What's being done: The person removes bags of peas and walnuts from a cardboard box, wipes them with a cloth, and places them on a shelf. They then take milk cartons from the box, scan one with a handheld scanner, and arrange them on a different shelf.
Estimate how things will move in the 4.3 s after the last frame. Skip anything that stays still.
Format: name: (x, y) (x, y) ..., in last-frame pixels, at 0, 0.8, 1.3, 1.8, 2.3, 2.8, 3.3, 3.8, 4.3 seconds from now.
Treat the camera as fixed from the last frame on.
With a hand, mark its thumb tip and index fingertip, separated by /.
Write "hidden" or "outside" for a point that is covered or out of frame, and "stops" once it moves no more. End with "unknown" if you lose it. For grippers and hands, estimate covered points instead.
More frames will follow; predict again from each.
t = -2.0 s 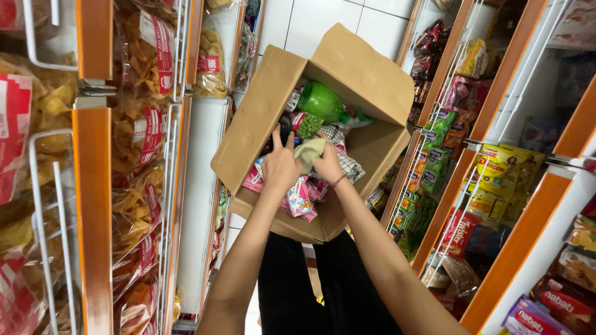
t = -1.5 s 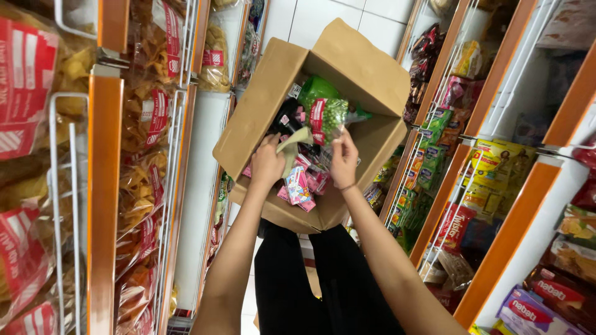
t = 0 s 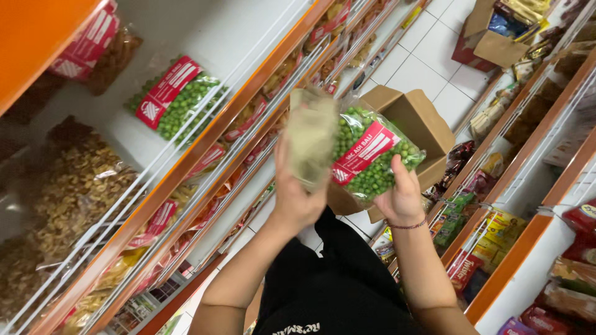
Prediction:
clear bag of green peas with red label: (371, 154) (370, 124) (374, 140) (396, 124) (401, 92) (441, 133) (456, 150) (450, 157) (451, 158)
pale green cloth: (311, 138) (359, 165) (317, 150) (371, 183) (400, 153) (357, 123) (341, 178) (331, 176) (331, 176)
black and white checkered cloth: (391, 173) (391, 173) (391, 173) (391, 173) (391, 173) (391, 173) (391, 173) (389, 175) (400, 141)
left hand: (330, 168)/(321, 141) (374, 202)/(387, 175) (336, 162)/(329, 138) (375, 191)/(404, 180) (427, 176)/(423, 131) (365, 111)/(377, 115) (351, 156)/(347, 156) (386, 172)/(391, 164) (400, 149)/(394, 142)
right hand: (396, 154)/(381, 130) (428, 150)/(383, 112) (391, 148)/(389, 123) (430, 128)/(404, 117) (416, 149)/(404, 124) (483, 146)/(447, 130) (453, 175)/(467, 155) (448, 176)/(456, 168) (452, 170)/(457, 161)

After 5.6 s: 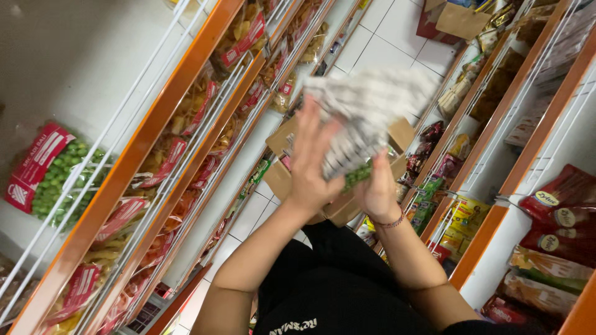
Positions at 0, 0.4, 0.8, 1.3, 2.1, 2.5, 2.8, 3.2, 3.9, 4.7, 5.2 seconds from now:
clear bag of green peas with red label: (359, 170) (353, 117) (353, 130) (376, 103) (377, 121) (397, 148) (394, 151) (391, 150) (313, 141) (0, 222) (6, 216)
black and white checkered cloth: (365, 116) (353, 172) (304, 141) (378, 155) (403, 163) (340, 85) (332, 134) (321, 152) (321, 155) stops
left hand: (357, 159)/(337, 114) (339, 181)/(333, 165) (300, 157)/(307, 135) (358, 180)/(374, 172) (407, 200)/(414, 170) (333, 98)/(331, 89) (337, 146)/(332, 132) (348, 144)/(341, 136) (306, 182)/(275, 113) (33, 285)/outside (14, 259)/outside
right hand: (383, 148)/(357, 127) (421, 123)/(371, 96) (378, 131)/(361, 113) (439, 128)/(382, 97) (426, 169)/(397, 138) (448, 157)/(418, 133) (436, 151)/(413, 137) (432, 148)/(409, 135) (339, 164)/(328, 133) (96, 208)/(47, 152) (61, 192)/(30, 164)

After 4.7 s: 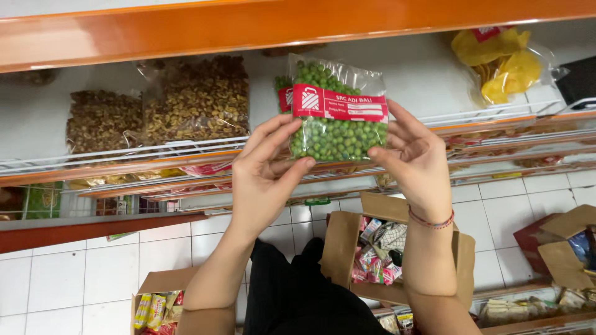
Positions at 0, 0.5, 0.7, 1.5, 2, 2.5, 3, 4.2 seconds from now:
clear bag of green peas with red label: (337, 112) (325, 112) (326, 111) (326, 105) (261, 137) stops
pink Ultra Mimi Kids milk carton: hidden hidden hidden hidden hidden hidden (383, 266) (419, 305)
left hand: (309, 160)/(300, 121) (301, 132)/(291, 107) (301, 130)/(294, 114) (316, 134)/(307, 119) (359, 188)/(366, 181) (426, 285)/(435, 282) (368, 276)/(372, 274) (376, 272)/(387, 260)
right hand: (372, 154)/(387, 101) (348, 122)/(359, 94) (349, 122)/(357, 100) (353, 117)/(352, 116) (424, 179)/(428, 173) (458, 310)/(457, 306) (421, 299)/(422, 296) (431, 316)/(422, 295)

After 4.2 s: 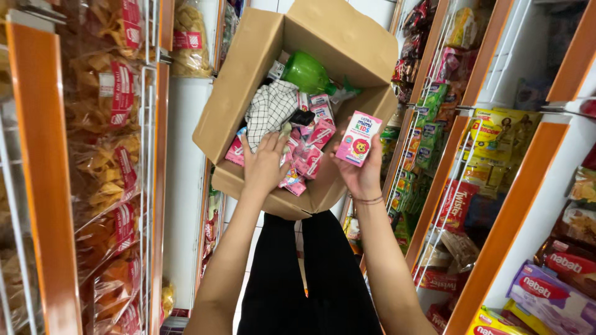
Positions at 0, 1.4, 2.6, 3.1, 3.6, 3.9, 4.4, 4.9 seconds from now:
pink Ultra Mimi Kids milk carton: (359, 139) hidden outside outside outside outside outside outside
left hand: (288, 160)/(283, 133) outside/(398, 331) outside unknown
right hand: (381, 134)/(352, 121) (437, 329)/(394, 235) outside outside unknown

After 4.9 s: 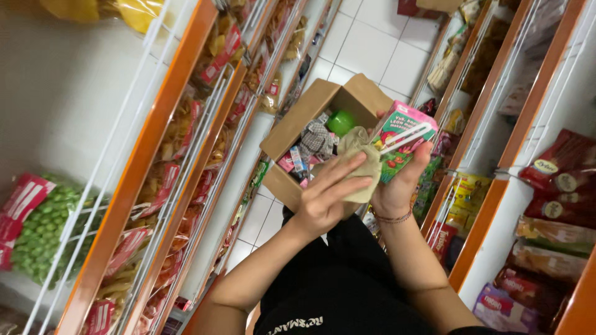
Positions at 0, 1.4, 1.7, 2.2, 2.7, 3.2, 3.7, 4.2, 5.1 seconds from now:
black and white checkered cloth: (316, 139) (319, 144) (375, 143) (379, 151) (389, 148) (359, 161) (352, 139) (346, 144) (337, 173)
pink Ultra Mimi Kids milk carton: (400, 141) (389, 161) (385, 146) (383, 133) (388, 143) (394, 156) (361, 143) (374, 169) (395, 145)
left hand: (343, 188)/(366, 176) (322, 146)/(325, 137) (369, 167)/(385, 138) (389, 174)/(402, 161) (386, 147)/(387, 130) (359, 157)/(358, 144) (355, 160)/(356, 141) (336, 141)/(334, 132) (325, 145)/(308, 145)
right hand: (433, 146)/(396, 114) (395, 158)/(385, 150) (389, 146)/(378, 137) (405, 148)/(387, 134) (383, 161)/(372, 145) (421, 147)/(401, 125) (370, 156)/(353, 141) (356, 191)/(386, 148) (388, 144)/(409, 136)

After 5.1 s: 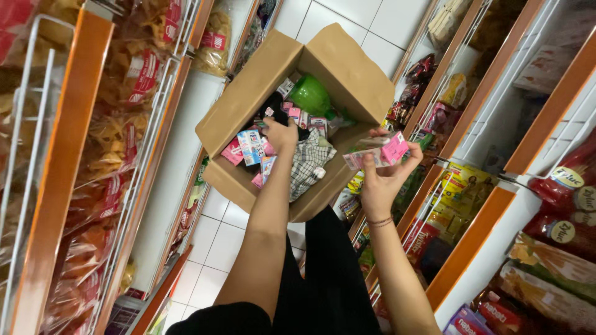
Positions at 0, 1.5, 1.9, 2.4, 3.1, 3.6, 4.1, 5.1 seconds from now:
pink Ultra Mimi Kids milk carton: (377, 154) (348, 140) (239, 241) outside hidden hidden hidden hidden
black handheld barcode scanner: (278, 114) (285, 284) outside outside hidden hidden hidden hidden
left hand: (292, 119)/(269, 118) (305, 283)/(290, 246) (238, 307)/(212, 277) outside unknown
right hand: (365, 152)/(401, 140) (354, 124)/(367, 97) (227, 226)/(219, 173) unknown

